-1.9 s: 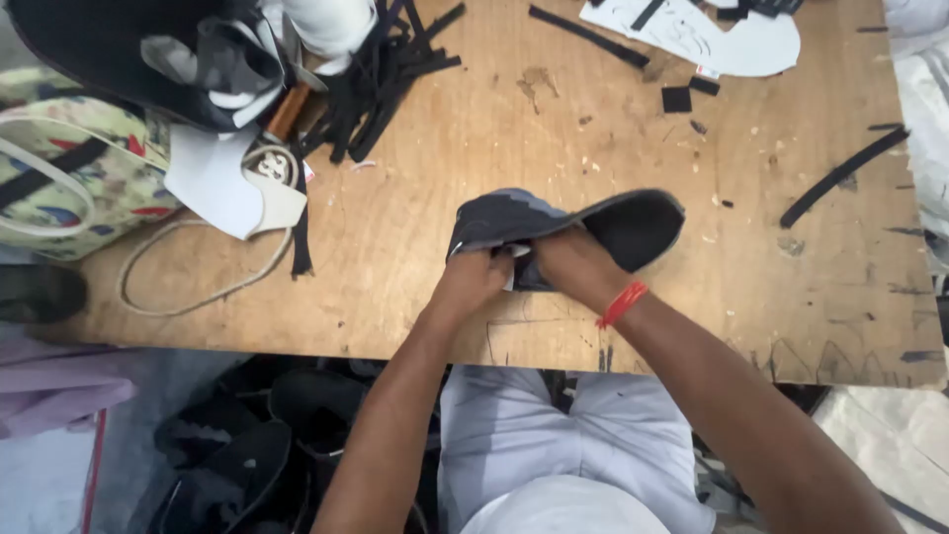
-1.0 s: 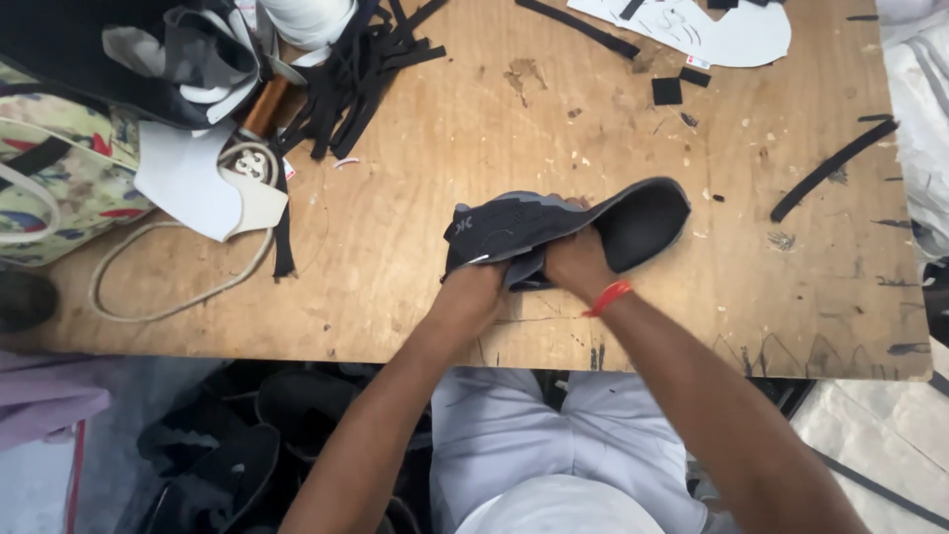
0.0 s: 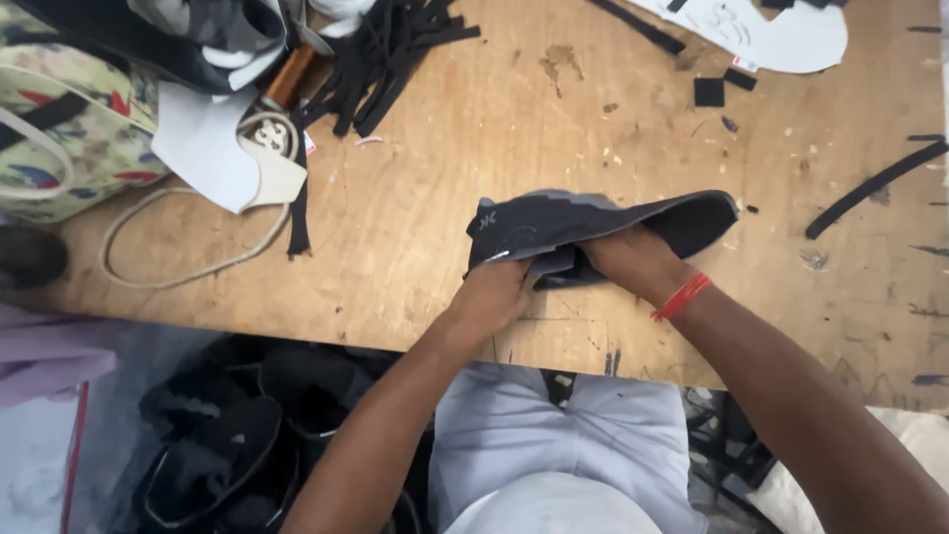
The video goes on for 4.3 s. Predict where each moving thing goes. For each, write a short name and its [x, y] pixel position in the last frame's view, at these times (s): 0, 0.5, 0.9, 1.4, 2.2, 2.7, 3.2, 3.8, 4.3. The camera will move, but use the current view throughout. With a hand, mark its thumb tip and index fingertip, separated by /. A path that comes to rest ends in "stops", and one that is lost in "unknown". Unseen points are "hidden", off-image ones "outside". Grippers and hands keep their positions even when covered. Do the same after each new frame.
black shoe upper with grey trim: [590, 230] [594, 249] [588, 254] [596, 244] [566, 213] [545, 159] [503, 227] [444, 299] hidden
left hand: [532, 276]/[539, 256] [546, 313]/[537, 273] [585, 332]/[560, 265] [578, 354]/[568, 282] [496, 320]/[460, 240] [524, 290]/[455, 209] [470, 274]/[468, 285] [391, 319]/[382, 309] [522, 250]/[530, 235]
right hand: [579, 239]/[565, 219] [590, 266]/[568, 235] [606, 322]/[566, 294] [572, 270]/[564, 247] [577, 292]/[567, 240] [564, 257]/[540, 226] [486, 311]/[495, 250] [576, 371]/[539, 353] [613, 268]/[590, 259]

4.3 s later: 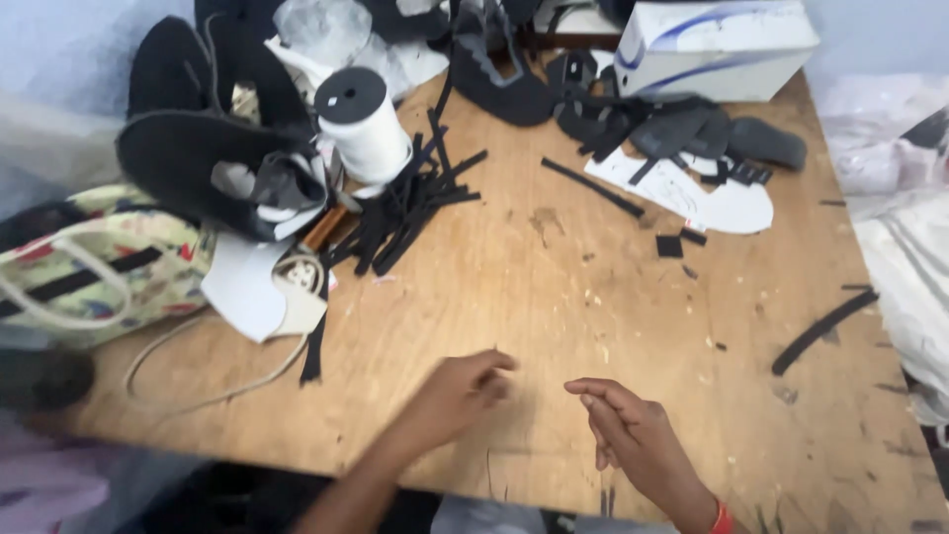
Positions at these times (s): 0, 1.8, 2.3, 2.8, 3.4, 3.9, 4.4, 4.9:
black shoe upper with grey trim: hidden hidden hidden hidden [624, 44] [681, 306] [600, 455] [606, 483]
black shoe upper with grey collar: [497, 74] [446, 53] hidden hidden [456, 179] stops
black shoe upper with grey collar: hidden hidden hidden hidden [531, 203] [553, 234] stops
right hand: [590, 399]/[570, 390] [512, 34]/[525, 24] unknown

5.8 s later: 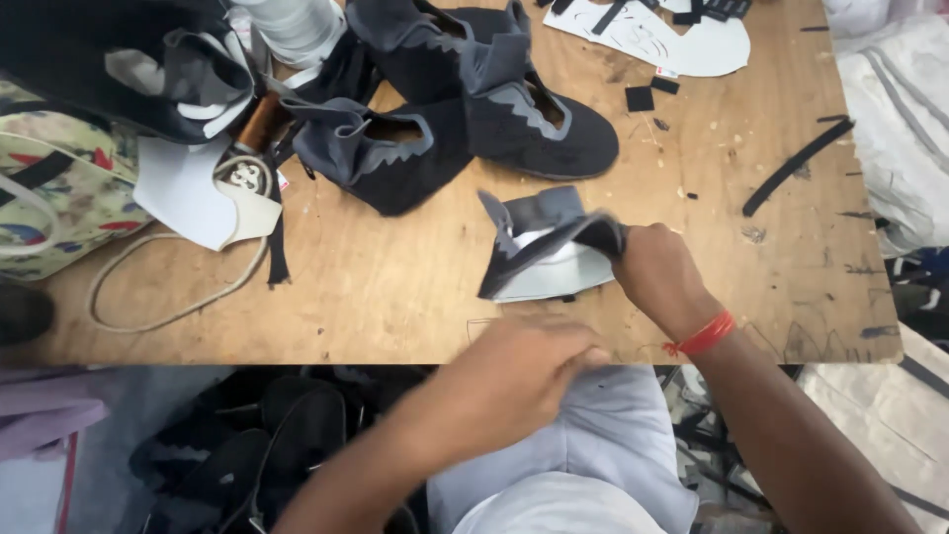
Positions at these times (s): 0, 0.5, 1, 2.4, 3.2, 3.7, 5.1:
black shoe upper with grey trim: [549, 249] [501, 241] [539, 240] [537, 219] [558, 228] [543, 246] [509, 233]
left hand: [575, 350]/[590, 336] [524, 270]/[514, 230] [512, 295]/[512, 281] [561, 307]/[544, 276] [547, 261]/[542, 232] [551, 289]/[550, 237] [522, 304]/[510, 253]
right hand: [619, 254]/[606, 236] [494, 310]/[489, 297] [550, 268]/[552, 251] [539, 257]/[534, 247] [543, 269]/[530, 251] [552, 270]/[538, 233] [539, 286]/[522, 260]

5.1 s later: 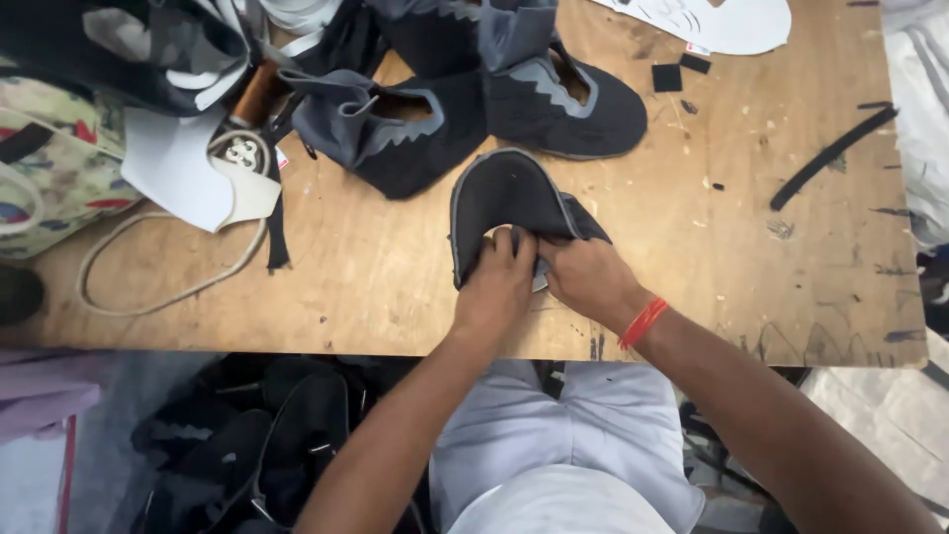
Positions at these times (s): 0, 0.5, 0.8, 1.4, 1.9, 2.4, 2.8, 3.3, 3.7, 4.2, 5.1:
black shoe upper with grey trim: [519, 211] [536, 217] [558, 215] [566, 250] [553, 229] [500, 214] [466, 229] [496, 240] [505, 226] [501, 230] [517, 247]
left hand: [530, 287]/[520, 233] [515, 254]/[521, 226] [540, 240]/[540, 226] [568, 275]/[585, 239] [532, 300]/[545, 272] [520, 241]/[521, 238] [486, 245]/[486, 235] [509, 250]/[521, 213] [526, 227]/[533, 209] [533, 229]/[532, 216] [517, 278]/[527, 242]
right hand: [549, 268]/[532, 240] [561, 269]/[543, 228] [580, 254]/[568, 227] [589, 268]/[563, 235] [582, 252]/[579, 251] [522, 279]/[517, 236] [518, 249]/[515, 238] [546, 272]/[523, 249] [566, 241]/[556, 232] [559, 255]/[549, 240] [537, 307]/[544, 255]

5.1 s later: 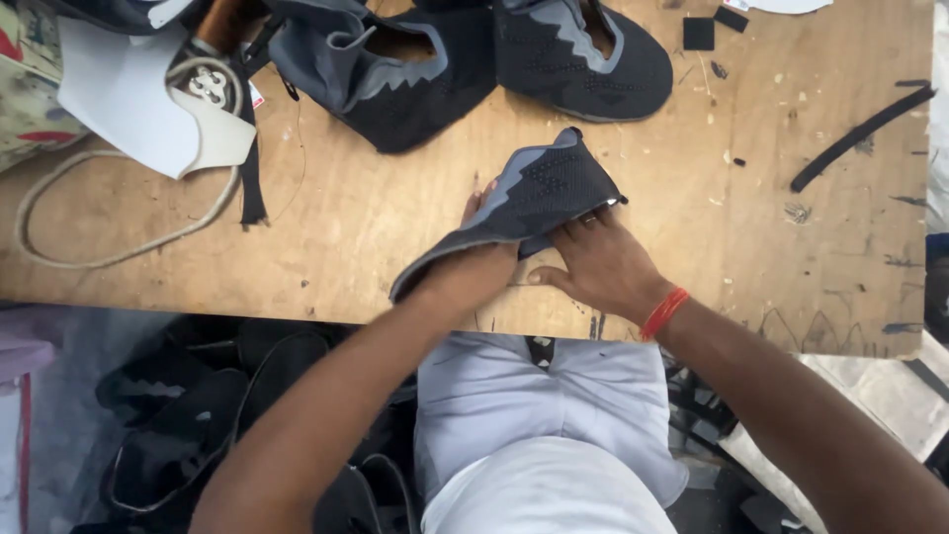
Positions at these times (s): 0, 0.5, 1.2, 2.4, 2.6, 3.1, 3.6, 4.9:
black shoe upper with grey trim: [519, 208] [528, 207] [459, 212] [601, 191] [601, 192] [604, 196] [590, 186] [592, 193]
left hand: [516, 241]/[530, 202] [527, 260]/[519, 207] [534, 245]/[530, 214] [538, 214]/[526, 166] [535, 202]/[532, 167] [529, 185]/[546, 157] [513, 224]/[513, 207] [534, 251]/[537, 207]
right hand: [537, 275]/[548, 218] [546, 258]/[539, 222] [528, 175]/[517, 145] [565, 193]/[558, 182] [571, 197]/[564, 182] [584, 208]/[568, 174] [556, 182]/[557, 149] [568, 200]/[554, 176]

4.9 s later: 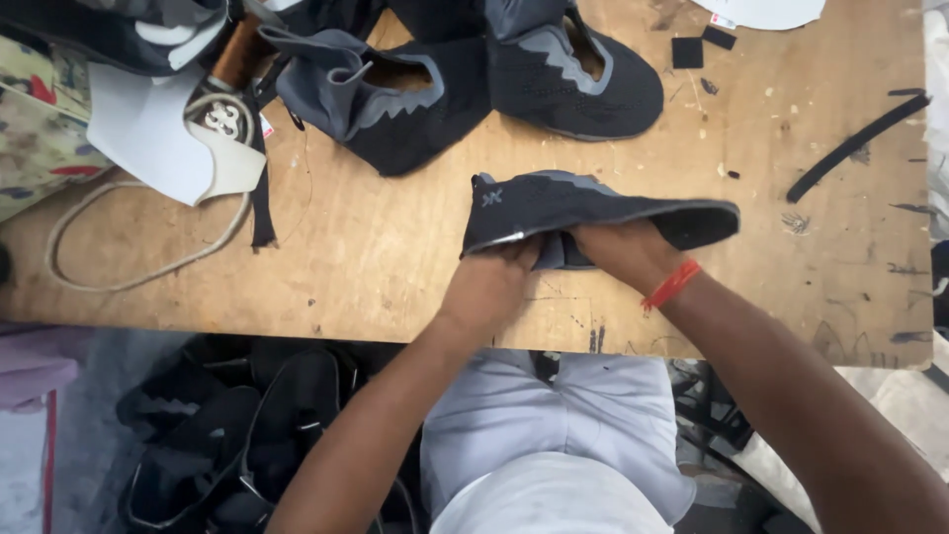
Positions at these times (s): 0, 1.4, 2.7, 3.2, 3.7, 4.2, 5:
black shoe upper with grey trim: [590, 215] [569, 216] outside outside hidden hidden hidden
black shoe upper with grey collar: [571, 74] [571, 74] [537, 244] [650, 334] [581, 305] [613, 266] [528, 185]
left hand: [537, 272]/[538, 230] [577, 347]/[553, 293] [459, 317]/[492, 268] [575, 350]/[585, 330] [507, 300]/[536, 293] [564, 323]/[580, 312] [553, 245]/[527, 190]
right hand: [567, 223]/[553, 201] [531, 271]/[505, 250] [603, 258]/[574, 237] [765, 401]/[653, 315] [700, 295]/[650, 255] [709, 307]/[692, 273] [570, 202]/[552, 179]

